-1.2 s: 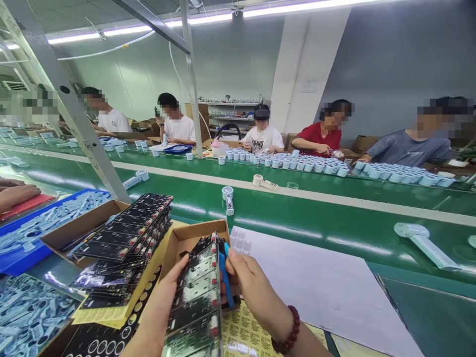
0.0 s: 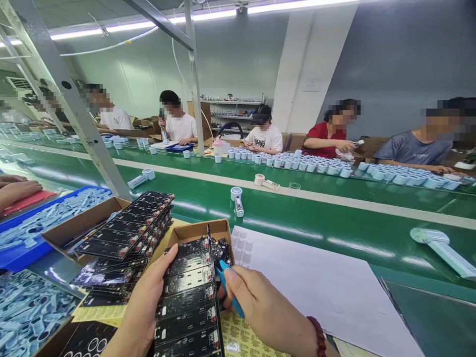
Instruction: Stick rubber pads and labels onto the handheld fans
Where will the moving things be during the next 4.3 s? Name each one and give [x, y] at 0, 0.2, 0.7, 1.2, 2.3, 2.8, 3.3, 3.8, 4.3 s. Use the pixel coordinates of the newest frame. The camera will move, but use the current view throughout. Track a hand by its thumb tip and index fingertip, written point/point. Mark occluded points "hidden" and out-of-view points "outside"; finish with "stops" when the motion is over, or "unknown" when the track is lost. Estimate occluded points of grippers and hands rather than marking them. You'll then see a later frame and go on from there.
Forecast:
blue-handled cutting pliers: [228, 284] [223, 287] [224, 278] [223, 283] [225, 285] [227, 281] [227, 286] [228, 298] [225, 303]
black circuit board panel: [187, 299] [193, 302] [191, 301] [194, 294] [194, 280] [191, 284] [189, 281] [188, 278] [193, 274]
left hand: [181, 251]/[183, 245] [189, 258]/[193, 254] [195, 258]/[194, 257] [195, 255]/[204, 260] [190, 271]/[189, 269] [182, 259]/[179, 250] unknown
right hand: [224, 265]/[230, 302] [225, 258]/[227, 293] [221, 255]/[227, 288] [228, 247]/[229, 280] [231, 254]/[231, 287] [229, 261]/[239, 297] [229, 254]/[231, 288] [228, 272]/[235, 314] [236, 266]/[234, 303]

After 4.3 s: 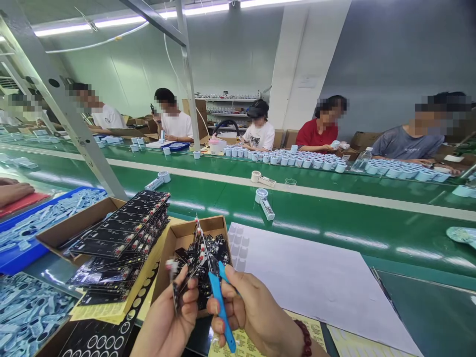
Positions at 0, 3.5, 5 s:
blue-handled cutting pliers: [218, 295] [378, 284] [217, 287]
light blue handheld fan: [264, 203] [307, 251] [308, 257]
right hand: [230, 259]/[229, 296] [316, 267]/[316, 265] [223, 272]/[220, 310]

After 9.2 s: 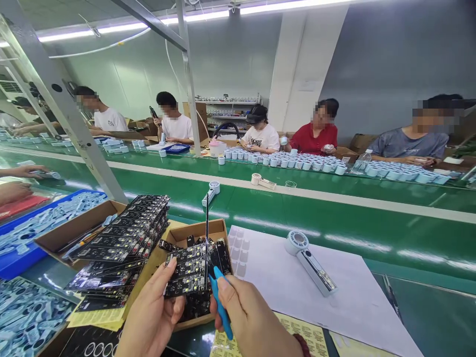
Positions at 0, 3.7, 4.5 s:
blue-handled cutting pliers: [219, 295] [228, 273] [228, 260]
black circuit board panel: [125, 227] [183, 291] [189, 290]
left hand: [179, 259]/[174, 269] [174, 287]/[174, 273] [190, 237]/[202, 239]
right hand: [220, 273]/[213, 310] [227, 258]/[226, 293] [224, 230]/[231, 259]

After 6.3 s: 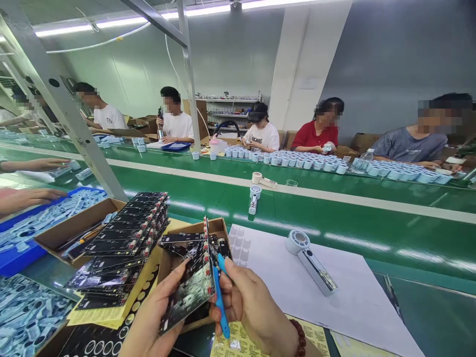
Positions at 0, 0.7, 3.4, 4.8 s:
blue-handled cutting pliers: [219, 290] [226, 308] [366, 252] [227, 267]
black circuit board panel: [190, 288] [193, 276] hidden hidden
black circuit board panel: [126, 224] [126, 224] [137, 217] hidden
light blue handheld fan: [254, 198] [254, 198] [334, 248] [348, 278]
left hand: [184, 261]/[189, 257] [185, 259]/[174, 252] [157, 212]/[135, 208] unknown
right hand: [225, 254]/[225, 288] [227, 282]/[227, 323] [338, 246]/[350, 261] [221, 252]/[223, 292]

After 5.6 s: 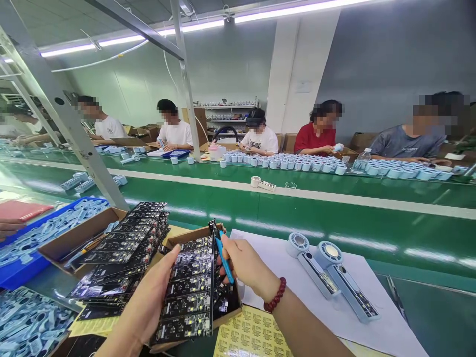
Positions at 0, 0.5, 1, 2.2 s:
blue-handled cutting pliers: [222, 255] [219, 278] [218, 287] [217, 296]
left hand: [182, 246]/[187, 245] [188, 257]/[196, 257] [182, 261]/[181, 257] unknown
right hand: [214, 230]/[225, 260] [216, 254]/[222, 291] [212, 262]/[218, 303] [226, 268]/[227, 304]

